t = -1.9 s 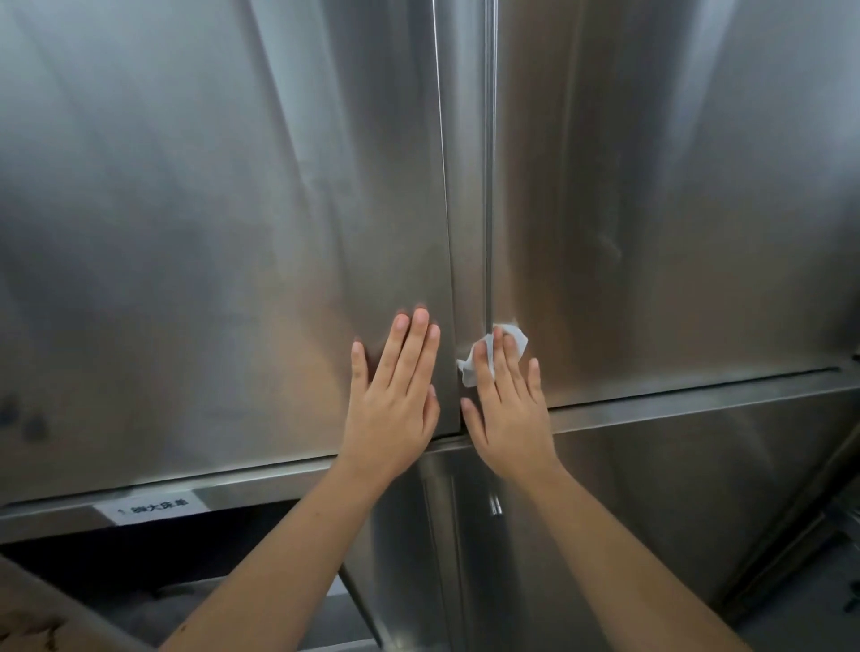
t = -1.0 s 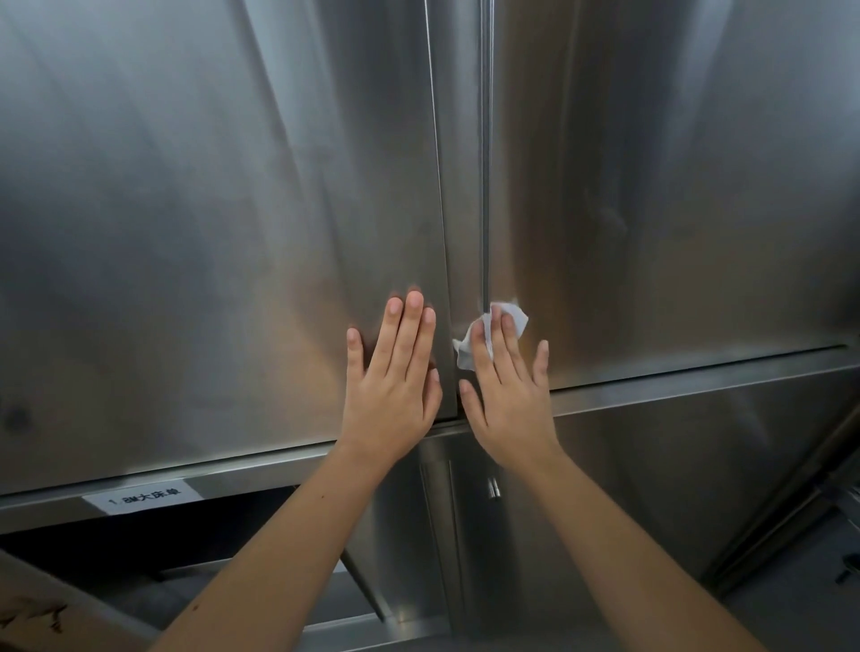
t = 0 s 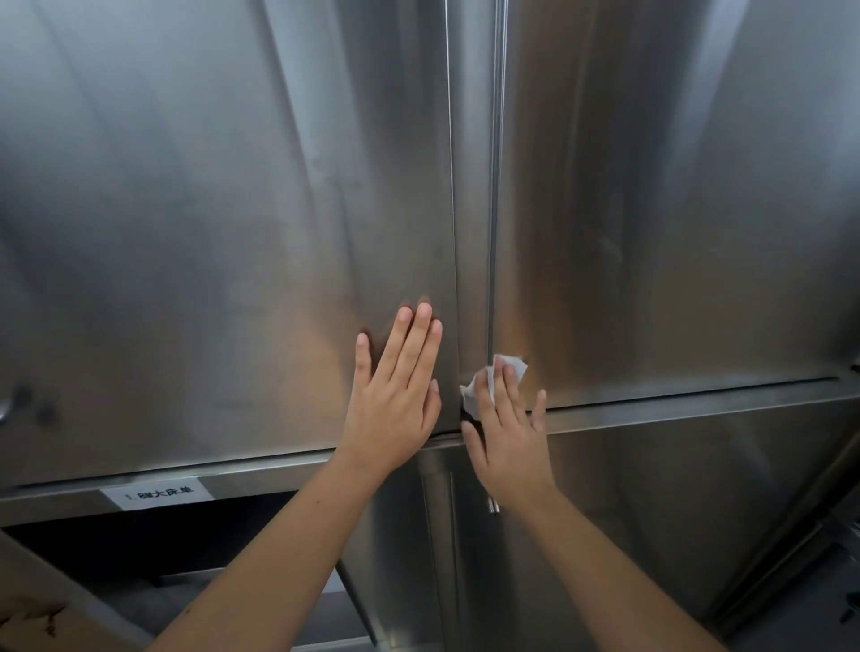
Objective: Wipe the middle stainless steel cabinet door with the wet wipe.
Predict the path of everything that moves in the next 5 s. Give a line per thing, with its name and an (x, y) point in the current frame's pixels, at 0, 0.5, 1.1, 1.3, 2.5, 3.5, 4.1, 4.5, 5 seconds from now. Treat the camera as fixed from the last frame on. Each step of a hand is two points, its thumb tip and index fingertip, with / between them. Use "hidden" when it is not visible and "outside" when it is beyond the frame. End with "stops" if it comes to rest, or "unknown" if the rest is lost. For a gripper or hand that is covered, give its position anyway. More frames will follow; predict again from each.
white wet wipe: (492, 383) (501, 156) outside outside hidden hidden hidden hidden hidden
left hand: (428, 373)/(429, 312) (420, 210)/(417, 125) outside outside outside outside outside outside outside
right hand: (467, 419)/(483, 372) (471, 207)/(486, 128) outside outside unknown

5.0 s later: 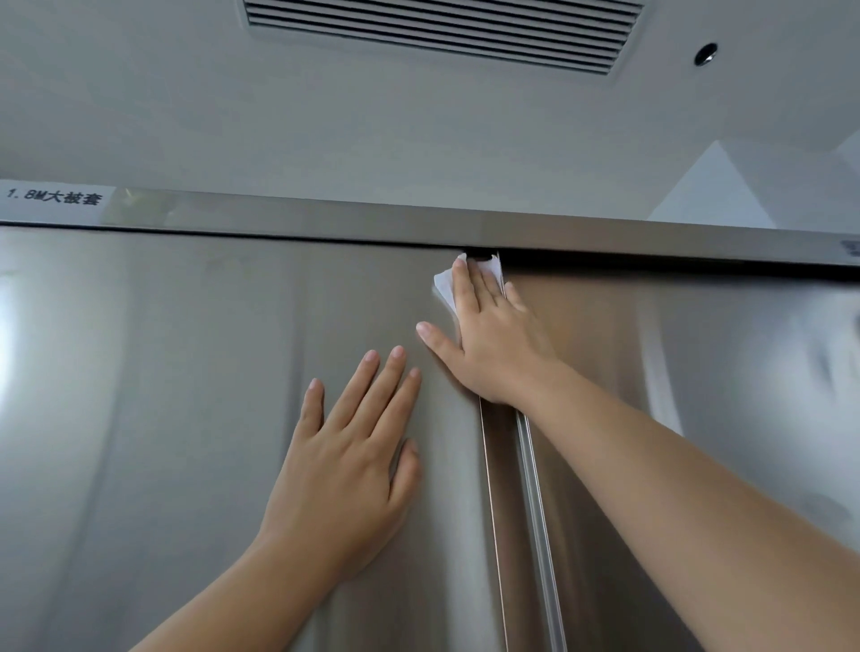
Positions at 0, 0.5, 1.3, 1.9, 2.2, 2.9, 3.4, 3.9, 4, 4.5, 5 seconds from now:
white wet wipe: (466, 282) (466, 280) (472, 343) (488, 476) (500, 565) (503, 582) outside outside outside outside outside
left hand: (405, 438)/(406, 376) (396, 444)/(388, 378) (394, 457)/(384, 388) (406, 565)/(387, 474) outside/(405, 570) outside outside outside outside outside outside
right hand: (421, 323)/(462, 256) (422, 317)/(461, 254) (428, 385)/(466, 309) (439, 547)/(479, 438) outside/(482, 527) outside/(492, 544) outside outside outside outside outside

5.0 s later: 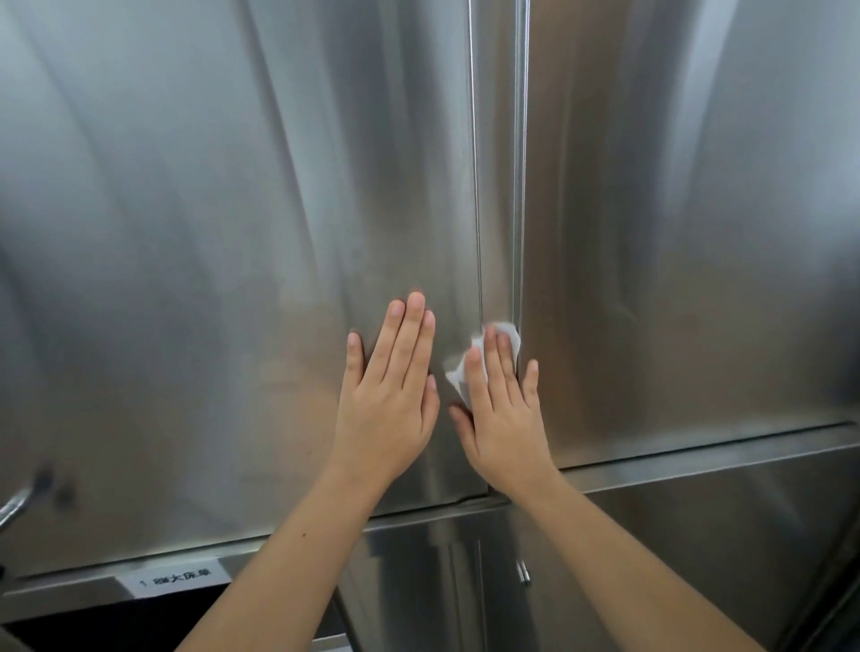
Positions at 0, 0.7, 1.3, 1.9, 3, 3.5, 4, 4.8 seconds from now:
white wet wipe: (484, 360) (486, 450) (487, 461) (487, 465) (475, 191) outside outside outside
left hand: (424, 368)/(420, 305) (437, 424)/(436, 366) (441, 432)/(435, 374) (441, 434)/(435, 375) (388, 212)/(380, 128) (368, 7)/outside outside outside
right hand: (455, 396)/(481, 336) (460, 483)/(482, 423) (460, 499)/(480, 442) (458, 503)/(479, 443) (427, 249)/(471, 157) (407, 38)/outside outside outside

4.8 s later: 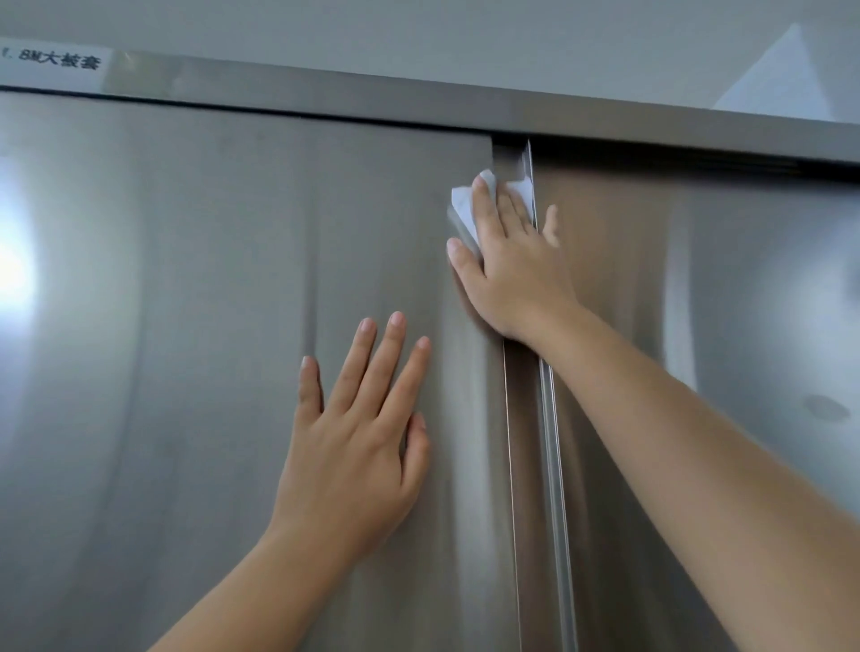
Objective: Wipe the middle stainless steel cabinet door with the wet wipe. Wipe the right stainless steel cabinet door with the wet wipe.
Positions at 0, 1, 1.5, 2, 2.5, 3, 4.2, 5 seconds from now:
white wet wipe: (489, 208) outside outside outside outside outside hidden outside
left hand: (410, 411)/(413, 341) outside/(450, 593) outside outside outside outside unknown
right hand: (456, 238)/(481, 176) outside/(508, 602) outside outside outside outside unknown

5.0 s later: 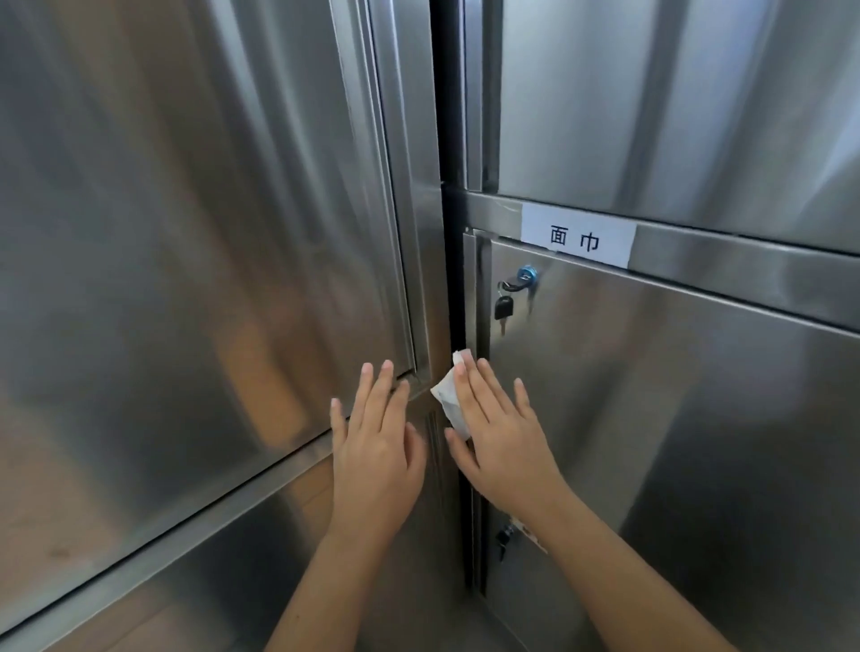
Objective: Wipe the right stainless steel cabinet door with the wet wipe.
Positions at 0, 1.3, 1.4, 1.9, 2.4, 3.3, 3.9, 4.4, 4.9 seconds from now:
white wet wipe: (456, 393) (398, 389) (397, 390) (397, 387) (384, 350) (348, 137) outside outside outside
left hand: (402, 434)/(404, 390) (352, 386)/(347, 339) (353, 385)/(348, 338) (349, 380)/(341, 335) (330, 344)/(320, 294) (289, 160)/(271, 83) outside outside outside
right hand: (451, 428)/(465, 364) (388, 408)/(391, 387) (386, 411)/(393, 391) (381, 412)/(393, 384) (359, 382)/(376, 330) (310, 171)/(339, 105) (257, 15)/outside outside outside

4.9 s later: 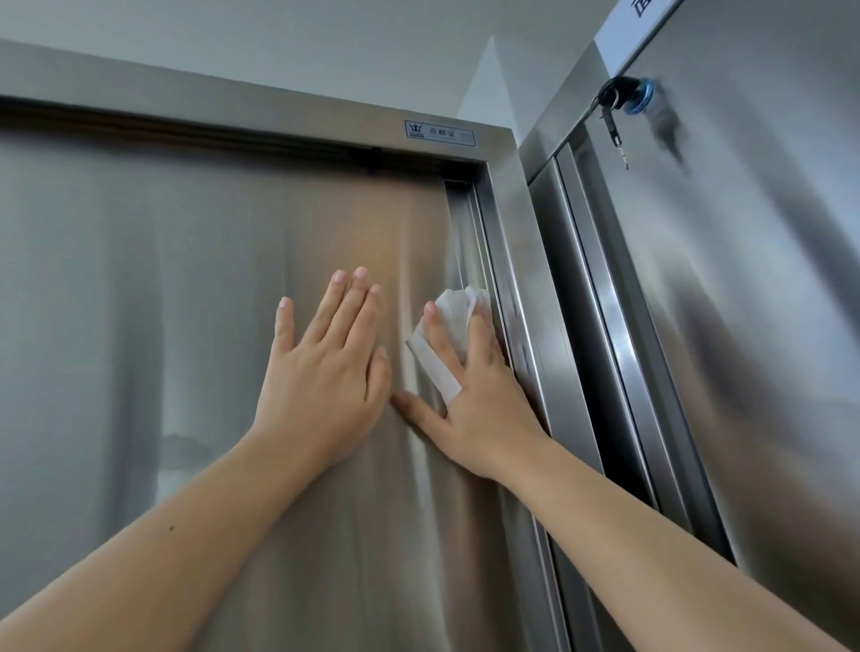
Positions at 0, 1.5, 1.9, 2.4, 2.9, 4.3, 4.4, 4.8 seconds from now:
white wet wipe: (447, 337) (432, 264) (423, 256) (419, 246) (425, 231) (468, 512) (474, 544) outside
left hand: (379, 344)/(371, 275) (364, 320)/(368, 247) (368, 319)/(368, 264) (361, 320)/(354, 258) (357, 331)/(347, 282) (400, 563)/(387, 469) (403, 587)/(393, 490) outside/(423, 598)
right hand: (394, 394)/(437, 295) (388, 296)/(432, 218) (381, 299)/(416, 213) (382, 282)/(408, 205) (390, 257)/(416, 190) (432, 566)/(463, 467) (435, 600)/(468, 496) outside/(489, 637)

